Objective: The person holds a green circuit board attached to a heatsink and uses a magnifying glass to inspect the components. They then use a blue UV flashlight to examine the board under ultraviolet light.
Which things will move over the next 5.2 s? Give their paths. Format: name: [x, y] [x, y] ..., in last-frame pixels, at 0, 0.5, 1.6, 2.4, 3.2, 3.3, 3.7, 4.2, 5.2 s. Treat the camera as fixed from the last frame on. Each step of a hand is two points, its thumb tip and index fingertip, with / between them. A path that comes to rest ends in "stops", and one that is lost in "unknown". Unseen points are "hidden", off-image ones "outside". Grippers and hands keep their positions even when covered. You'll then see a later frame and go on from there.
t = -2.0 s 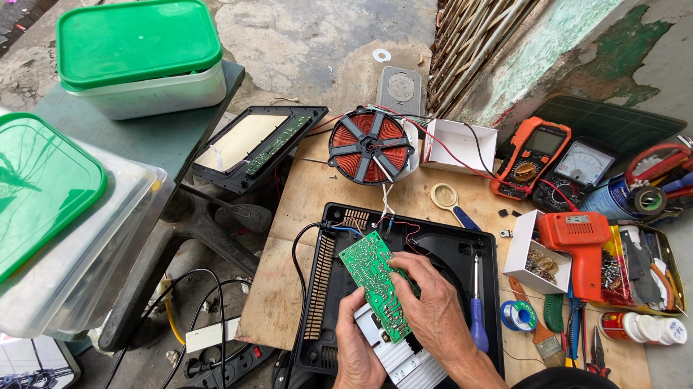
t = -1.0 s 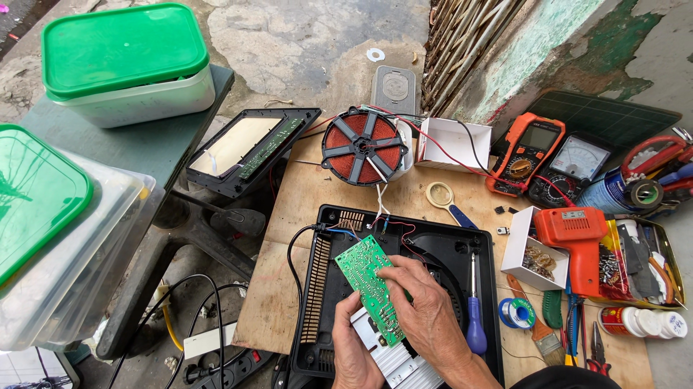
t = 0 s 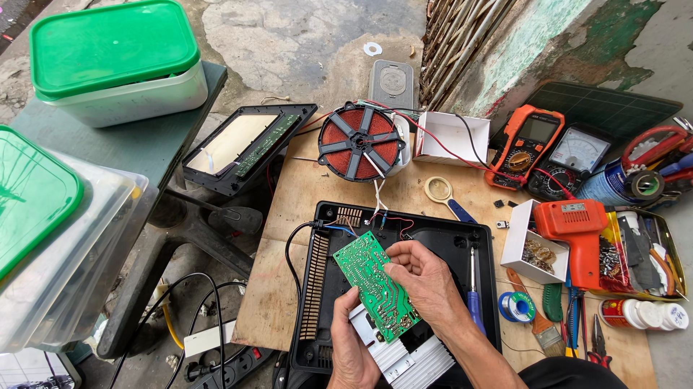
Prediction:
circuit board with heatsink: [387, 308] [386, 308] [390, 313] [387, 310] [382, 309] [382, 309] [377, 306] [372, 299] [398, 309]
right hand: [386, 272]/[385, 261] [386, 273]/[385, 262] [396, 299]/[393, 271] [400, 338]/[397, 305] [391, 318]/[393, 283] [391, 312]/[391, 278] [384, 310]/[390, 273] [376, 314]/[378, 278] [408, 283]/[373, 284]

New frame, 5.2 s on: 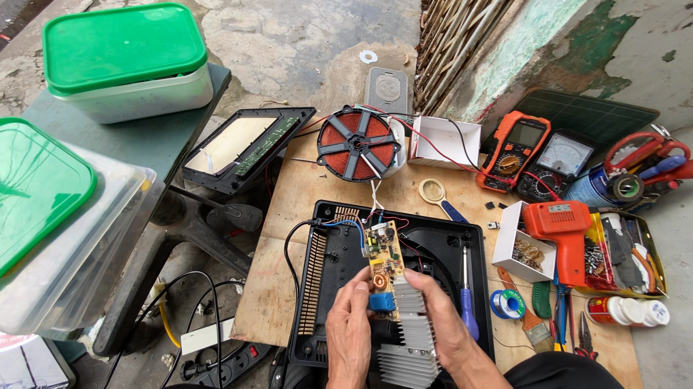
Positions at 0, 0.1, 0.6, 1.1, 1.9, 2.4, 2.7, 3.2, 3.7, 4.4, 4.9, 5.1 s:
left hand: [359, 290]/[370, 273] [351, 290]/[359, 274] [355, 283]/[364, 267] [354, 284]/[362, 272] [352, 281]/[360, 273] [350, 278]/[357, 275] [351, 281]/[357, 275] [350, 281]/[356, 276] [351, 280]/[357, 277] [349, 281]/[358, 278] [350, 279]/[361, 272] [352, 277]/[362, 274]
right hand: [405, 275]/[372, 278] [411, 273]/[371, 280] [419, 278]/[397, 286] [417, 279]/[394, 278] [413, 285]/[393, 282] [409, 286]/[389, 283] [409, 286]/[387, 283] [410, 284]/[389, 281] [409, 285]/[388, 282] [407, 285]/[387, 282] [393, 293]/[384, 284] [394, 291]/[385, 282]

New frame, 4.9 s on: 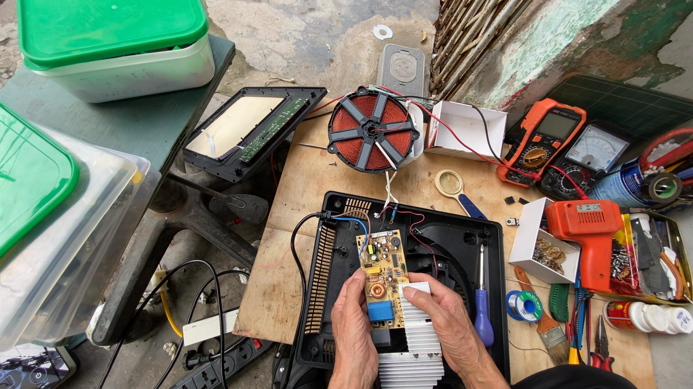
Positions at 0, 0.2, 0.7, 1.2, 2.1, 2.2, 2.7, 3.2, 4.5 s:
circuit board with heatsink: [395, 309] [397, 309] [398, 309] [399, 309] [401, 309] [401, 309] [406, 308] [415, 308] [413, 296]
left hand: [360, 278]/[372, 271] [363, 277]/[373, 272] [364, 277]/[375, 273] [370, 274]/[386, 269] [373, 270]/[381, 275] [374, 270]/[381, 275] [382, 272]/[386, 272] [381, 225]/[383, 232] [388, 243]/[396, 243]
right hand: [406, 295]/[396, 283] [407, 294]/[396, 282] [408, 293]/[397, 282] [406, 299]/[403, 287] [410, 294]/[400, 286] [411, 293]/[402, 280] [420, 291]/[414, 273] [431, 290]/[425, 274] [433, 283]/[428, 271]

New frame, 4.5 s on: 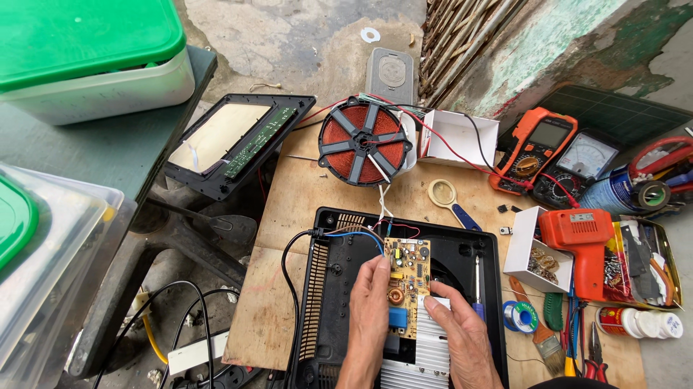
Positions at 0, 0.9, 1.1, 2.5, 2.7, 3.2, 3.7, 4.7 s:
circuit board with heatsink: [409, 318] [393, 306] [387, 299] [390, 294] [395, 292] stops
magnifying glass with blue handle: [450, 205] [450, 205] [450, 205] [450, 205] [452, 205] [460, 196] [424, 253] [410, 267]
right hand: [430, 304]/[424, 289] [395, 249]/[398, 249] [397, 253]/[403, 249] [447, 188]/[467, 203] [455, 217]/[466, 212] [464, 211]/[470, 209] [428, 259]/[422, 267] [415, 270]/[402, 273]

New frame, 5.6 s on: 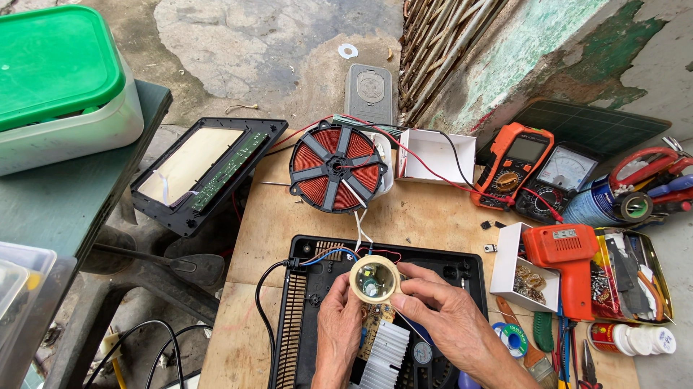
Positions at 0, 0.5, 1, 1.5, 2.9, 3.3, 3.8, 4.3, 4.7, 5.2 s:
magnifying glass with blue handle: [390, 298] [390, 297] [390, 295] [391, 296] [388, 293] [388, 294] [388, 294] [390, 291] [403, 275] [416, 267]
right hand: [395, 305]/[382, 300] [395, 304]/[382, 298] [396, 302]/[382, 295] [395, 301]/[382, 295] [394, 301]/[380, 296] [393, 301]/[380, 297] [393, 300]/[380, 295] [393, 297]/[381, 294] [407, 280]/[396, 279] [419, 271]/[409, 276]

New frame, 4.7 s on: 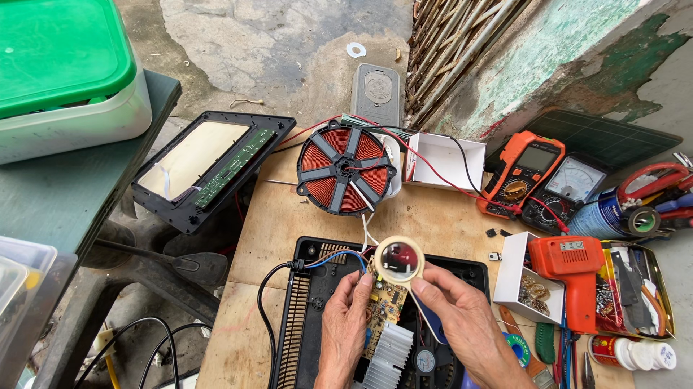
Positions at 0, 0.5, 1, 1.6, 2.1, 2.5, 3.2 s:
magnifying glass with blue handle: [410, 282] [423, 274] [393, 300] [392, 298] [392, 300] [393, 302] [393, 321]
left hand: [368, 282]/[379, 280] [367, 282]/[378, 279] [366, 284]/[376, 279] [366, 284]/[376, 279] [369, 285]/[378, 281] [369, 287]/[377, 277] [375, 294]/[373, 300]
right hand: [415, 287]/[402, 286] [426, 279]/[416, 283] [400, 307]/[386, 301] [399, 305]/[385, 298] [398, 307]/[384, 300] [399, 308]/[385, 302] [395, 325]/[386, 330]

